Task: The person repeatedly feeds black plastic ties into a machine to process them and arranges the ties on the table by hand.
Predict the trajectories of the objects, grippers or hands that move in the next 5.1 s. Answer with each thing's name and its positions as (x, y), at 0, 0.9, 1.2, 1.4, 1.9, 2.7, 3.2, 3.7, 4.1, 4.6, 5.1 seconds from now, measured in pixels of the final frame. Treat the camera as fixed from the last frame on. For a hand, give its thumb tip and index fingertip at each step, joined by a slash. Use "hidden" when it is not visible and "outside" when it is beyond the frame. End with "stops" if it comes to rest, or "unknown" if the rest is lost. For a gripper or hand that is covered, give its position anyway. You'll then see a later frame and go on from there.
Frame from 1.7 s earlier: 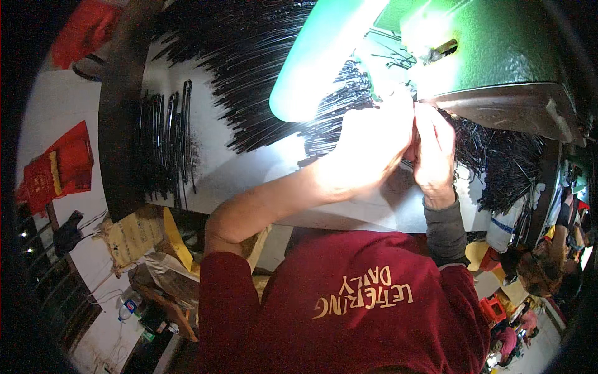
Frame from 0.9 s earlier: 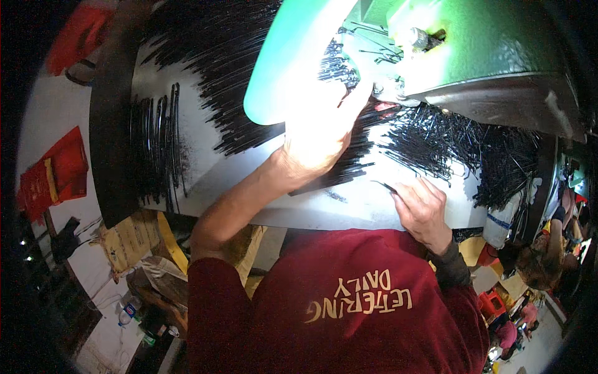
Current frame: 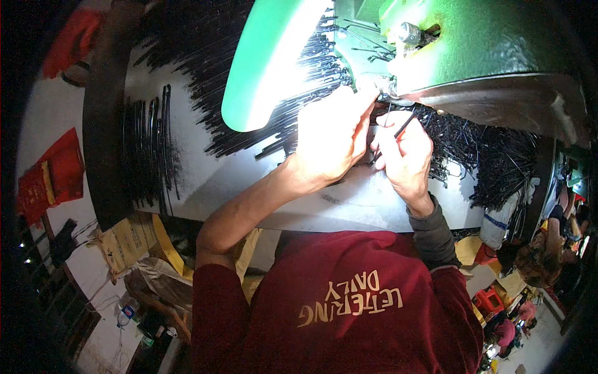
black folding rib assembly: (363, 105) (387, 103) (370, 106) (358, 116) (354, 125) (383, 83) (386, 82) (390, 84) (375, 89) (409, 169) (362, 164)
short black strip: (398, 133) (412, 121) (390, 127) (379, 128) (401, 123) (424, 99) (430, 99) (436, 100) hidden hidden hidden
left hand: (360, 117)/(371, 99) (380, 118)/(386, 86) (360, 130)/(364, 115) (350, 132)/(345, 144) (304, 105)/(321, 112) (347, 77)/(361, 77) (352, 81)/(365, 77) (352, 89)/(366, 76) (347, 68)/(358, 72) (373, 132)/(378, 132) (369, 121)/(374, 126)
right hand: (382, 131)/(382, 122) (397, 121)/(394, 116) (398, 116)/(382, 113) (392, 117)/(376, 114) (422, 118)/(401, 111) (452, 107)/(431, 90) (450, 108)/(437, 102) (454, 109)/(437, 107) (438, 131)/(413, 125) (498, 155)/(502, 146) (426, 133)/(423, 123)

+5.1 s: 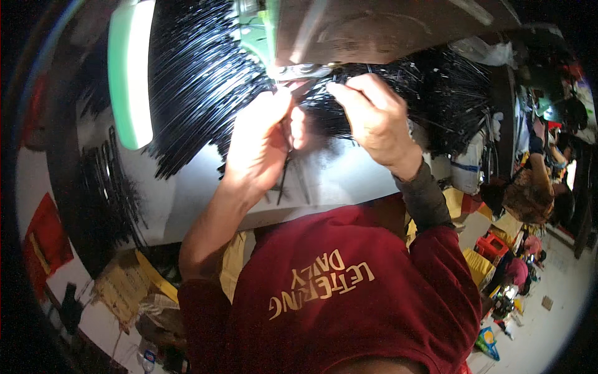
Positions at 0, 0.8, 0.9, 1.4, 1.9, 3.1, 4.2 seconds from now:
black folding rib assembly: (287, 145) (281, 145) (281, 147) (284, 142) (283, 141) (295, 129) (294, 136)
long thin black rod: (392, 117) (353, 144) (352, 144) (347, 140) (342, 137) (312, 150) (307, 158)
left hand: (280, 102)/(290, 105) (305, 90)/(304, 83) (300, 88)/(302, 77) (304, 86)/(306, 67) (306, 82)/(307, 66) (311, 73)/(302, 52) (319, 72)/(311, 80)
right hand: (352, 97)/(344, 87) (325, 84)/(316, 85) (325, 83)/(315, 85) (327, 75)/(316, 81) (328, 72)/(317, 85) (311, 106)/(310, 130) (296, 160)/(296, 178)

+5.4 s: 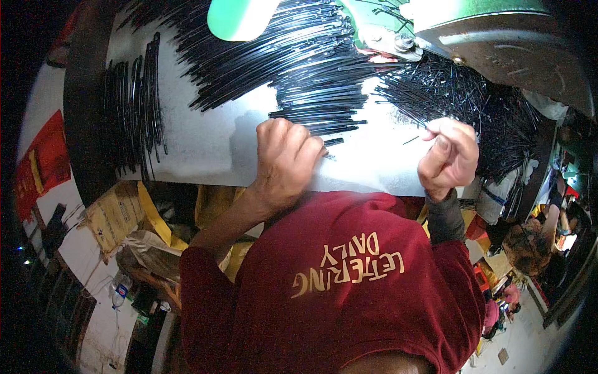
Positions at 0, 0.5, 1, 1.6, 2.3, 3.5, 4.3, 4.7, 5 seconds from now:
left hand: (320, 154)/(320, 143) (323, 161)/(320, 151) (314, 159)/(320, 152) (363, 61)/(371, 45) (385, 68)/(400, 49) (313, 37)/(314, 21) (379, 73)/(397, 51) (369, 80)/(390, 46) (378, 80)/(399, 50)
right hand: (431, 128)/(434, 122) (388, 121)/(385, 117) (389, 121)/(389, 118) (395, 86)/(389, 78) (410, 70)/(402, 65) (387, 70)/(371, 80) (406, 58)/(387, 66) (417, 61)/(398, 71) (418, 60)/(398, 71)

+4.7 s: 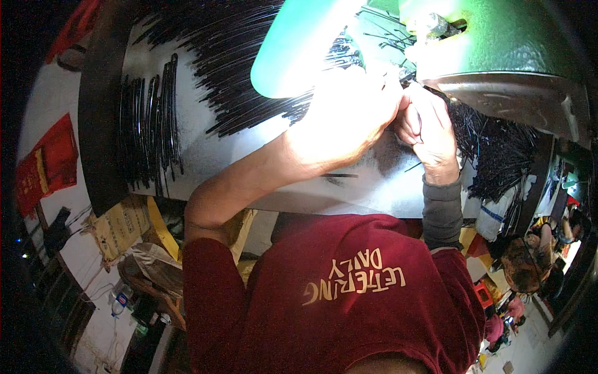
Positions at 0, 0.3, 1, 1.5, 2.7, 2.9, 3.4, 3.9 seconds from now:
black folding rib assembly: (394, 86) (396, 86) hidden hidden (269, 62) (285, 77) (357, 82) (360, 84)
short black strip: hidden hidden hidden (485, 160) (475, 130) (431, 121) (398, 114) (398, 116)
left hand: (374, 113)/(393, 82) (382, 114)/(401, 86) (302, 66)/(307, 57) (292, 65)/(289, 57) (260, 74)/(266, 56) (287, 77)/(297, 60) (349, 90)/(364, 73) (342, 91)/(369, 71)
right hand: (417, 93)/(400, 103) (418, 93)/(400, 103) (396, 177)/(399, 166) (480, 151)/(476, 160) (466, 137)/(455, 140) (421, 137)/(413, 139) (377, 117)/(371, 114) (385, 111)/(378, 101)

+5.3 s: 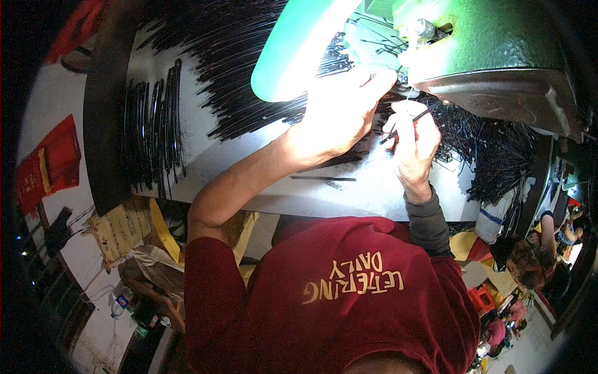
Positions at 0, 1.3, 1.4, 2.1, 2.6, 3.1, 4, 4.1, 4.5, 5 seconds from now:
black folding rib assembly: (388, 89) (352, 104) (347, 104) (388, 75) (394, 72) stops
short black strip: (406, 124) (394, 102) (392, 103) (424, 92) (431, 94) (431, 91) stops
left hand: (371, 100)/(392, 80) (323, 116)/(327, 127) (315, 113)/(320, 125) (362, 69)/(372, 62) (368, 66)/(371, 58) (369, 70)/(378, 62) (375, 69)/(383, 62) (374, 69)/(381, 63) (371, 72)/(381, 62) (377, 69)/(386, 60)
right hand: (403, 114)/(395, 106) (386, 110)/(375, 95) (370, 115)/(366, 98) (443, 102)/(431, 90) (437, 105)/(424, 100) (443, 103)/(430, 95) (450, 103)/(435, 100) stops

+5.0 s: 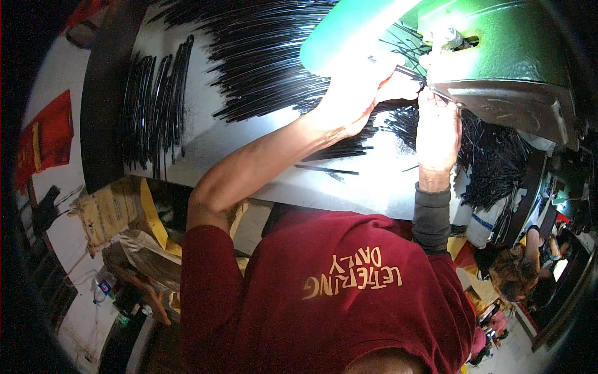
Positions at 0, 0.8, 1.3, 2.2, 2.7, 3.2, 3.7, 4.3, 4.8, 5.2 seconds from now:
black folding rib assembly: (407, 73) (408, 75) (407, 74) (405, 76) (403, 77) (408, 130) (408, 142) (403, 147) (382, 156) (369, 154)
left hand: (395, 67)/(403, 60) (392, 71)/(400, 63) (390, 72)/(400, 62) (389, 72)/(397, 66) (377, 60)/(388, 62) (384, 112)/(392, 108) (382, 117)/(388, 114) (378, 122)/(383, 121) (365, 119)/(369, 119) (388, 118)/(387, 119)
right hand: (453, 105)/(441, 102) (456, 106)/(442, 97) (454, 105)/(442, 98) (448, 105)/(439, 94) (443, 115)/(422, 119) (548, 286)/(555, 268) (531, 283)/(522, 271) (500, 196)/(504, 188) (499, 180)/(502, 177) (450, 140)/(451, 131)

